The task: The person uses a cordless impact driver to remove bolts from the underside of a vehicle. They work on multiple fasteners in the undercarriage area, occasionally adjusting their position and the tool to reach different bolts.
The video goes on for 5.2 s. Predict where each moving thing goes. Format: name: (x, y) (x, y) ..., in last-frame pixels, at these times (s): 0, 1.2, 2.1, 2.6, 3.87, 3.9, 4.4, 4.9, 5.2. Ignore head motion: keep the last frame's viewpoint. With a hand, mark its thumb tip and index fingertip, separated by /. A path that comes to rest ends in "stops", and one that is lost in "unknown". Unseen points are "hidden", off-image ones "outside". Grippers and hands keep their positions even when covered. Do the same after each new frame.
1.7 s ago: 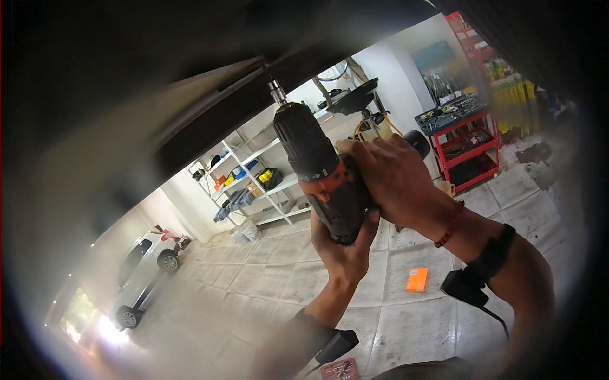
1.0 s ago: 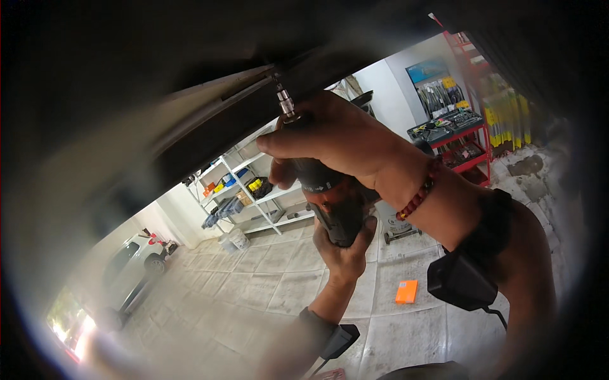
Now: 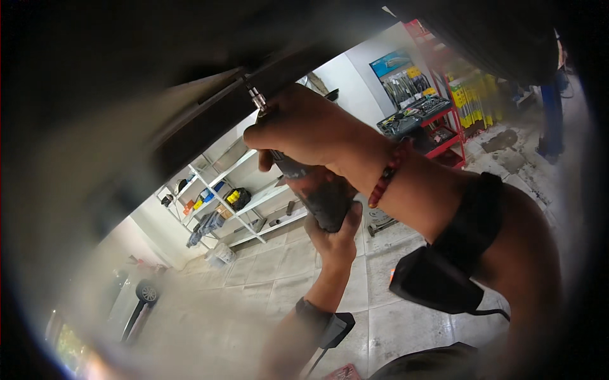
black and orange cordless driver: (314, 185) (350, 207) (375, 139) (383, 133) (375, 125) (372, 127) (366, 129) (427, 121) (436, 87)
left hand: (353, 205)/(336, 192) (383, 225)/(370, 206) (407, 158)/(395, 152) (414, 154)/(398, 151) (398, 161)/(398, 142) (398, 161)/(399, 142) (397, 154)/(392, 138) (450, 151)/(439, 142) (466, 110)/(454, 107)
right hand: (250, 141)/(252, 142) (294, 150)/(312, 158) (317, 92)/(330, 102) (329, 81)/(340, 97) (325, 72)/(331, 87) (325, 71)/(330, 86) (328, 74)/(335, 91) (397, 77)/(406, 88) (397, 46)/(404, 54)

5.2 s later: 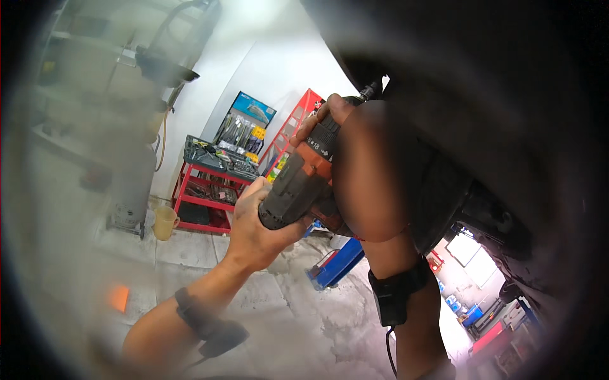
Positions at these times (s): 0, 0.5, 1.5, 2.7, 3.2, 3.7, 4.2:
black and orange cordless driver: (304, 176) (307, 171) (311, 169) (322, 181) (306, 181) (287, 165) (282, 165)
left hand: (307, 223)/(294, 207) (309, 221)/(301, 200) (294, 221)/(304, 200) (309, 194)/(317, 228) (234, 216)/(234, 202) (161, 101)/(175, 116) (150, 114)/(187, 137)
right hand: (335, 100)/(322, 114) (339, 97)/(324, 116) (358, 103)/(324, 115) (359, 98)/(336, 118) (341, 103)/(324, 121) (342, 149)/(317, 130) (245, 160)/(240, 107)

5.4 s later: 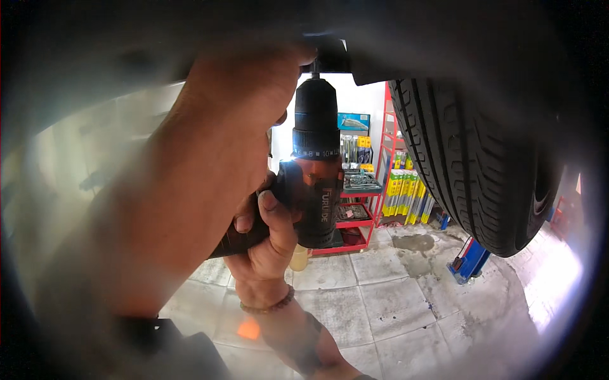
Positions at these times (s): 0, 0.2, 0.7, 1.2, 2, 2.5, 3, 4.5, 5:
black and orange cordless driver: (312, 185) (298, 174) (302, 147) (290, 162) (291, 160) (289, 166) (291, 191) (292, 218) (293, 220)
left hand: (326, 41)/(300, 50) (332, 30)/(310, 37) (306, 13)/(291, 16) (272, 24)/(259, 22) (266, 27)/(259, 28) (258, 43)/(256, 46) (264, 31)/(251, 37) (206, 30)/(207, 12) (171, 61)/(166, 47)
right hand: (267, 199)/(252, 184) (258, 185)/(248, 168) (254, 154)/(249, 143) (246, 168)/(235, 150) (244, 176)/(235, 163) (244, 181)/(233, 170) (252, 205)/(235, 190) (258, 235)/(249, 218) (252, 243)/(246, 225)

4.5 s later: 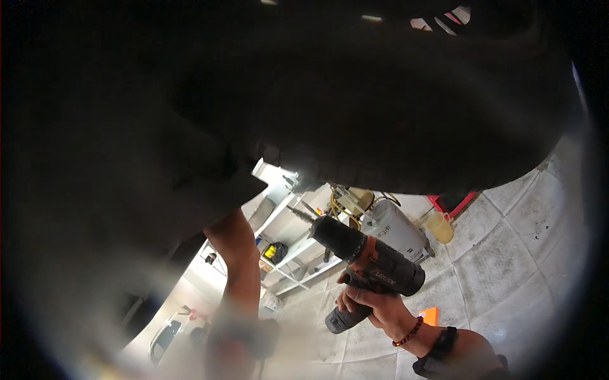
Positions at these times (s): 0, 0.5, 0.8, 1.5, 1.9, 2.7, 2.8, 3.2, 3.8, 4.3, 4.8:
black and orange cordless driver: (373, 261) (376, 261) (378, 264) (388, 272) (393, 276) (392, 279) (388, 283) (283, 341) (225, 337) (228, 332) (233, 336)
left hand: (227, 193)/(215, 185) (230, 214)/(219, 209) (243, 222)/(244, 224) (240, 217)/(240, 230) (244, 208)/(232, 205) (261, 196)/(256, 195) (259, 210)/(256, 202) (199, 295)/(217, 288) (152, 300)/(156, 292) (154, 294)/(157, 278) (156, 300)/(160, 290)
right hand: (349, 290)/(344, 277) (349, 296)/(344, 283) (353, 298)/(347, 287) (356, 302)/(353, 288) (359, 300)/(361, 303) (357, 304)/(356, 299) (354, 308)/(352, 301) (291, 332)/(283, 317) (243, 321)/(230, 305) (236, 318)/(231, 305) (234, 322)/(230, 311)

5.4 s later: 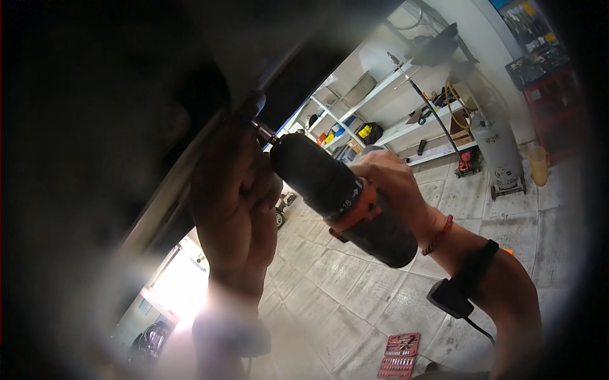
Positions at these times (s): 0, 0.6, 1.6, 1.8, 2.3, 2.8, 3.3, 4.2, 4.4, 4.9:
black and orange cordless driver: (362, 215) (364, 224) (382, 240) (400, 239) (441, 228) (435, 144) (432, 144) (424, 145) (425, 145) (433, 153)
left hand: (238, 134)/(254, 105) (234, 142)/(233, 158) (247, 147)/(263, 134) (259, 153)/(279, 137) (284, 121)/(308, 107) (289, 62)/(315, 46) (300, 46)/(329, 21) (296, 50)/(324, 25) (296, 46)/(323, 25) (304, 43)/(323, 31)
right hand: (354, 193)/(351, 178) (361, 199)/(359, 186) (381, 211)/(372, 195) (404, 208)/(395, 193) (444, 198)/(438, 177) (445, 126)/(446, 106) (437, 127)/(441, 103) (431, 127)/(439, 110) (431, 129)/(436, 113) (441, 130)/(443, 118)

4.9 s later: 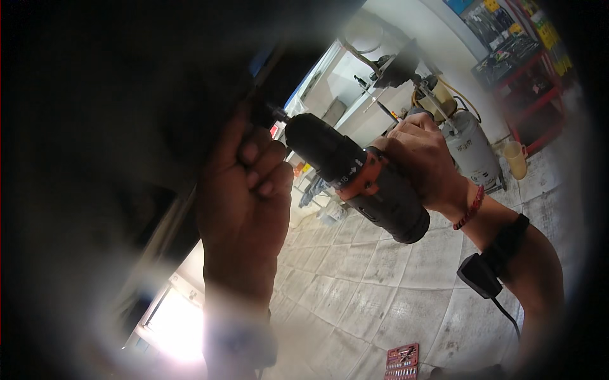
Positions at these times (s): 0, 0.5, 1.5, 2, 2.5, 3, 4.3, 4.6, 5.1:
black and orange cordless driver: (371, 185) (382, 194) (425, 335) (420, 348) (428, 346) (424, 361) (424, 348) (419, 362) (441, 376)
small black plastic trim piece: hidden hidden hidden hidden hidden (263, 174) (309, 78) (272, 110) (422, 278)
left hand: (235, 115)/(251, 100) (248, 106)/(259, 105) (271, 270)/(288, 288) (194, 225)/(213, 244) (201, 232)/(225, 257) (233, 179)/(263, 207) (312, 111)/(337, 161) (283, 98)/(299, 158) (428, 267)/(434, 274)
right hand: (378, 163)/(378, 151) (383, 173)/(384, 154) (420, 320)/(417, 309) (414, 335)/(409, 327) (423, 334)/(420, 324) (421, 344)/(419, 337) (415, 332)/(412, 337) (407, 341)/(414, 343) (428, 378)/(444, 372)

